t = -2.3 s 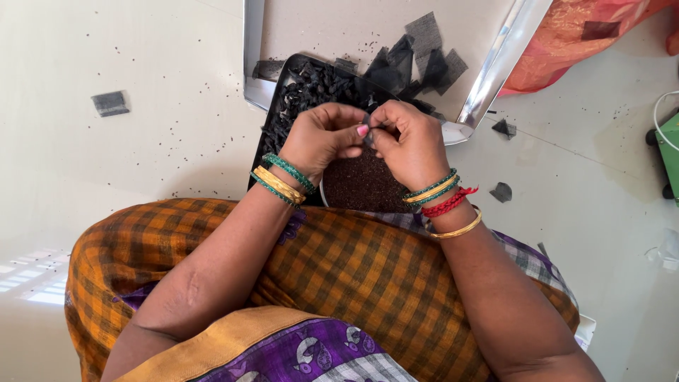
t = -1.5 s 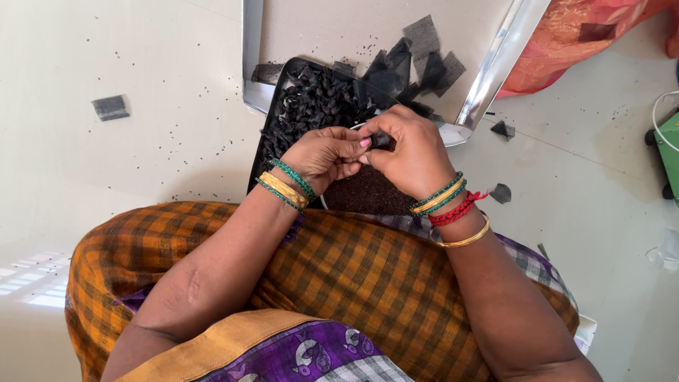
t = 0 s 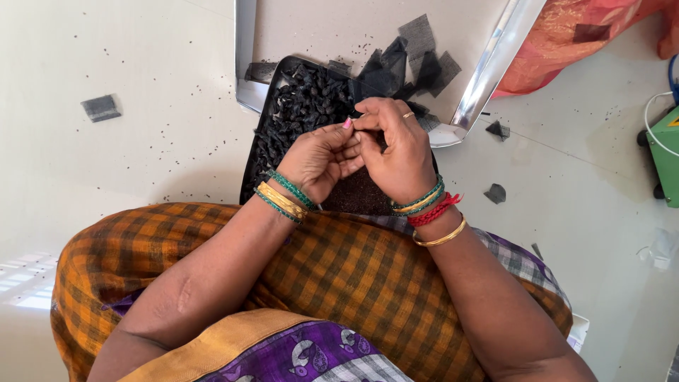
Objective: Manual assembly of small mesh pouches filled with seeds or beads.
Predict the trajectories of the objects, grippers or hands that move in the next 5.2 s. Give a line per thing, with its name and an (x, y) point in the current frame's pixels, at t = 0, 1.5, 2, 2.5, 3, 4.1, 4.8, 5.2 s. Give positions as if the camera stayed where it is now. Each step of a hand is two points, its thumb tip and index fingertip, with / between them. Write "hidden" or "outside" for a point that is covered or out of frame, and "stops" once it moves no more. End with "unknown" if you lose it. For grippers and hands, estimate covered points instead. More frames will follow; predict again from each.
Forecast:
small black mesh seed pouch: (355, 127) (366, 128) (368, 130) (369, 129) (374, 132) (355, 121) (362, 127) (361, 128)
left hand: (345, 120)/(358, 128) (359, 130)/(355, 126) (355, 124)/(359, 123) (360, 133)/(360, 130) (369, 140)/(363, 137) (343, 108)/(349, 119) (359, 136)/(352, 137) (361, 138)/(356, 138)
right hand: (364, 131)/(363, 106) (366, 142)/(358, 114) (374, 137)/(376, 131) (372, 138)/(373, 123) (372, 133)/(375, 127) (382, 122)/(376, 111) (371, 129)/(373, 125) (371, 121)/(365, 113)

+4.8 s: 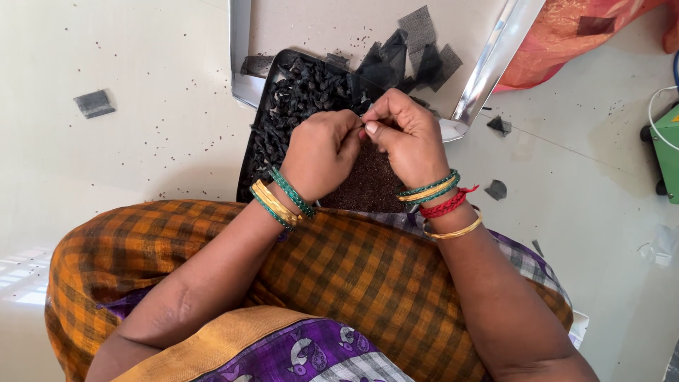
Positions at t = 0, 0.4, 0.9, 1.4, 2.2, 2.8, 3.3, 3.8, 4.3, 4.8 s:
black mesh square wrapper: hidden hidden hidden hidden hidden (388, 84) (364, 100) (341, 91) (365, 115) (366, 101)
left hand: (359, 133)/(352, 133) (361, 135)/(356, 135) (363, 133)/(360, 144) (363, 134)/(361, 140) (319, 114)/(307, 104) (350, 115)/(344, 103) (350, 123)/(346, 100) (341, 107)/(343, 103) (353, 113)/(354, 110) (347, 101)/(345, 98)
right hand: (371, 125)/(372, 121) (370, 117)/(364, 109) (393, 97)/(366, 90) (369, 114)/(377, 125) (429, 106)/(430, 99) (407, 97)/(407, 77) (386, 105)/(396, 89) (436, 81)/(439, 73) (378, 115)/(381, 117) (347, 195)/(351, 190)

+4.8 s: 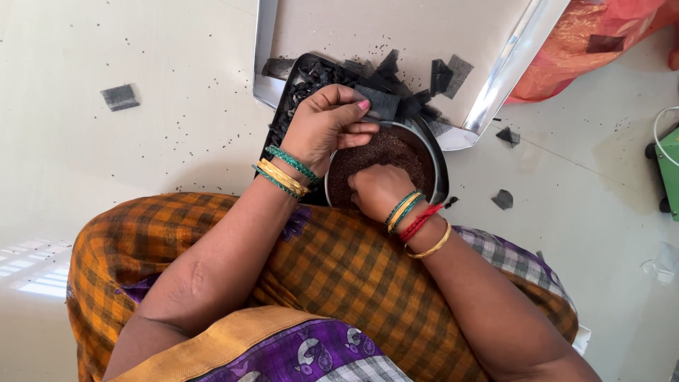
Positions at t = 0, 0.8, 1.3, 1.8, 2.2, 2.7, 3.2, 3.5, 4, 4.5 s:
black mesh square wrapper: (379, 104) (372, 121) (369, 126) (372, 143) (374, 129) (376, 130) (375, 124) (377, 124) (374, 139) (382, 122)
left hand: (361, 103)/(359, 100) (355, 113)/(362, 113) (355, 115)/(361, 115) (363, 132)/(368, 133) (369, 137)/(364, 116) (361, 121)/(366, 115) (376, 138)/(376, 114) (371, 135)/(370, 117) (368, 143)/(351, 83) (367, 139)/(369, 118)
right hand: (355, 196)/(360, 192) (394, 124)/(393, 125) (385, 157)/(388, 157) (387, 126)/(390, 116) (386, 121)/(389, 119) (395, 124)/(388, 115) (386, 122)/(387, 116) (385, 125)/(387, 117) (381, 139)/(371, 125) (395, 121)/(389, 116)

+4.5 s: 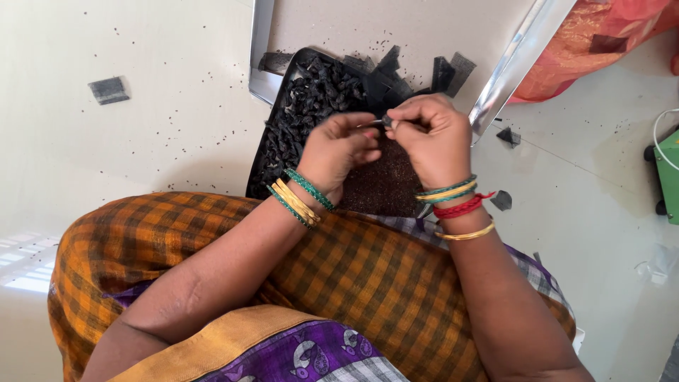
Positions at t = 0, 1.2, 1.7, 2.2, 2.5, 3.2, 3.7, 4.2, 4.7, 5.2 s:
black mesh square wrapper: hidden hidden hidden hidden hidden hidden hidden (403, 106) (402, 105) (374, 129)
left hand: (369, 139)/(372, 117) (380, 132)/(383, 144) (372, 134)/(372, 141) (376, 140)/(373, 140) (382, 136)/(383, 147) (382, 150)/(384, 163) (369, 141)/(365, 140) (337, 123)/(314, 120) (373, 122)/(368, 101) (365, 104)/(362, 124)
right hand: (399, 121)/(393, 116) (388, 142)/(378, 118) (382, 125)/(387, 128) (386, 110)/(386, 140) (399, 113)/(384, 112) (392, 131)/(374, 124) (378, 121)/(359, 101) (418, 116)/(411, 103) (414, 109)/(432, 94) (384, 135)/(382, 117)

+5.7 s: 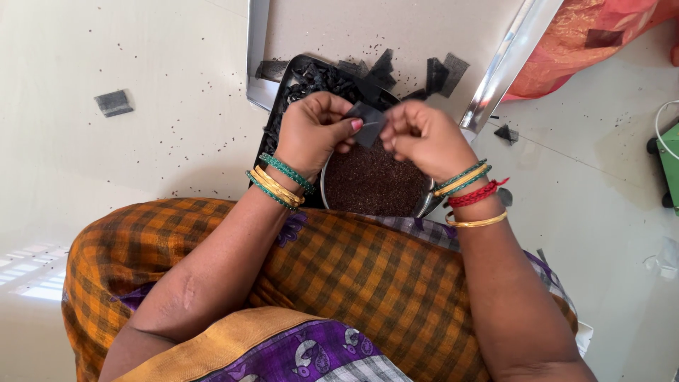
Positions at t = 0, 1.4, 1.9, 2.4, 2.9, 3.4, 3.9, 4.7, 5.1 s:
black mesh square wrapper: (366, 123) (368, 122) (370, 128) (369, 128) (365, 125) (366, 123) (370, 130) (378, 136) (369, 130)
left hand: (359, 122)/(354, 114) (356, 119)/(360, 114) (350, 122)/(358, 113) (348, 120)/(356, 112) (343, 115)/(347, 109) (352, 126)/(366, 112) (356, 122)/(348, 96) (363, 131)/(372, 129) (360, 127)/(362, 125)
right hand: (394, 139)/(386, 128) (392, 109)/(384, 107) (387, 121)/(386, 112) (376, 143)/(373, 120) (376, 143)/(364, 115) (378, 124)/(376, 119) (373, 136)/(363, 113) (380, 131)/(380, 128) (366, 147)/(363, 101)

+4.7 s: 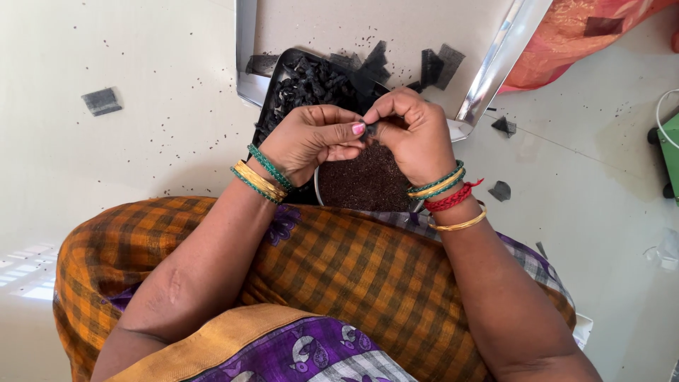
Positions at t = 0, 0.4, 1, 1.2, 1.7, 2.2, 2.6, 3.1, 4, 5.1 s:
black mesh square wrapper: (369, 131) (360, 124) (362, 120) (361, 111) (343, 98) (356, 128) (365, 124) (366, 127) hidden hidden
left hand: (354, 125)/(363, 123) (351, 122)/(353, 120) (356, 124)/(356, 122) (357, 120)/(368, 118) (340, 99)/(350, 115) (353, 130)/(353, 142) (361, 120)/(366, 140) (358, 129)/(360, 137) (361, 131)/(361, 133) (355, 136)/(349, 151)
right hand: (371, 125)/(370, 122) (357, 142)/(352, 95) (365, 116)/(367, 112) (368, 116)/(373, 113) (365, 129)/(365, 124) (363, 133)/(357, 121) (371, 123)/(368, 119) (364, 140)/(357, 117) (373, 112)/(369, 139) (360, 112)/(352, 142)

